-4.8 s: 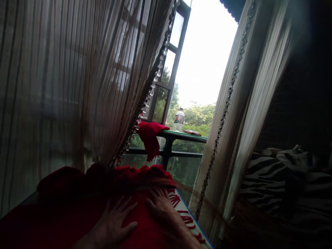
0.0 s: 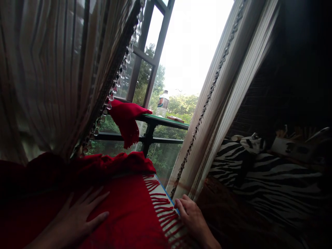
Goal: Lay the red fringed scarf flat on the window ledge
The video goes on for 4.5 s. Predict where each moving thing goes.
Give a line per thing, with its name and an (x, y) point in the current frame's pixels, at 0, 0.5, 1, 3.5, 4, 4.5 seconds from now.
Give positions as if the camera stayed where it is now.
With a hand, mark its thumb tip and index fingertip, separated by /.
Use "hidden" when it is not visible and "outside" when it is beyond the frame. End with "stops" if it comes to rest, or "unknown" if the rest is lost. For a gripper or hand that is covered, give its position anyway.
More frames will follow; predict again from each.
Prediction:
red fringed scarf: (103, 216) (102, 216) (102, 216) (85, 217) (83, 217) (82, 218)
right hand: (176, 198)/(174, 212) (171, 196)/(171, 211) (168, 192)/(165, 203) (153, 176)/(153, 184) unknown

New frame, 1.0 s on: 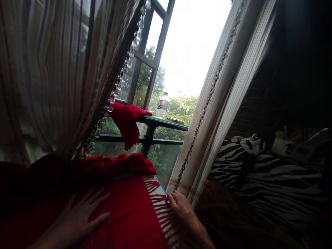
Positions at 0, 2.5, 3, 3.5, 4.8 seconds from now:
red fringed scarf: (104, 217) (87, 219) (84, 218) (84, 219) (74, 226)
right hand: (168, 193)/(166, 204) (153, 178)/(153, 186) unknown

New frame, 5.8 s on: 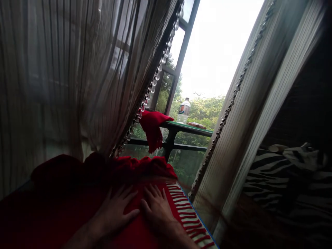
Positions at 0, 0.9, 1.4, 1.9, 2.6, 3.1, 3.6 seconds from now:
red fringed scarf: (112, 216) (102, 233) (106, 220) (110, 213) (112, 211) (110, 205) (114, 203)
left hand: (139, 212)/(138, 192) (140, 212)/(139, 191) (138, 213)/(138, 193) (139, 216)/(139, 193) (114, 205)/(115, 188) (71, 181)/(70, 175) (76, 179)/(71, 179)
right hand: (143, 201)/(145, 188) outside/(149, 224) unknown

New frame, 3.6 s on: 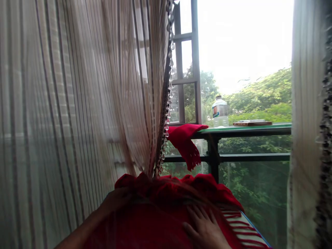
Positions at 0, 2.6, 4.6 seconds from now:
red fringed scarf: (163, 226) (163, 228) (166, 239)
left hand: (133, 196)/(131, 195) (129, 216)/(134, 203) outside/(167, 218)

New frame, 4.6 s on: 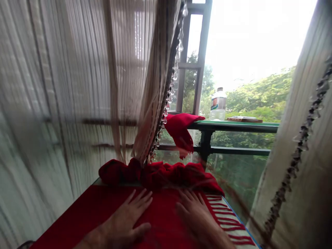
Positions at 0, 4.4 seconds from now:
red fringed scarf: (153, 218) (150, 211)

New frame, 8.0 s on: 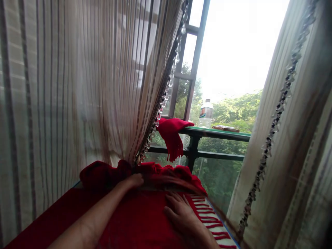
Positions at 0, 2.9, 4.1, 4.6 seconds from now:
red fringed scarf: (137, 219) (129, 243) (139, 224) (142, 220)
right hand: (165, 210)/(164, 196) (175, 202)/(168, 199) (167, 202)/(169, 191) (170, 202)/(171, 191)

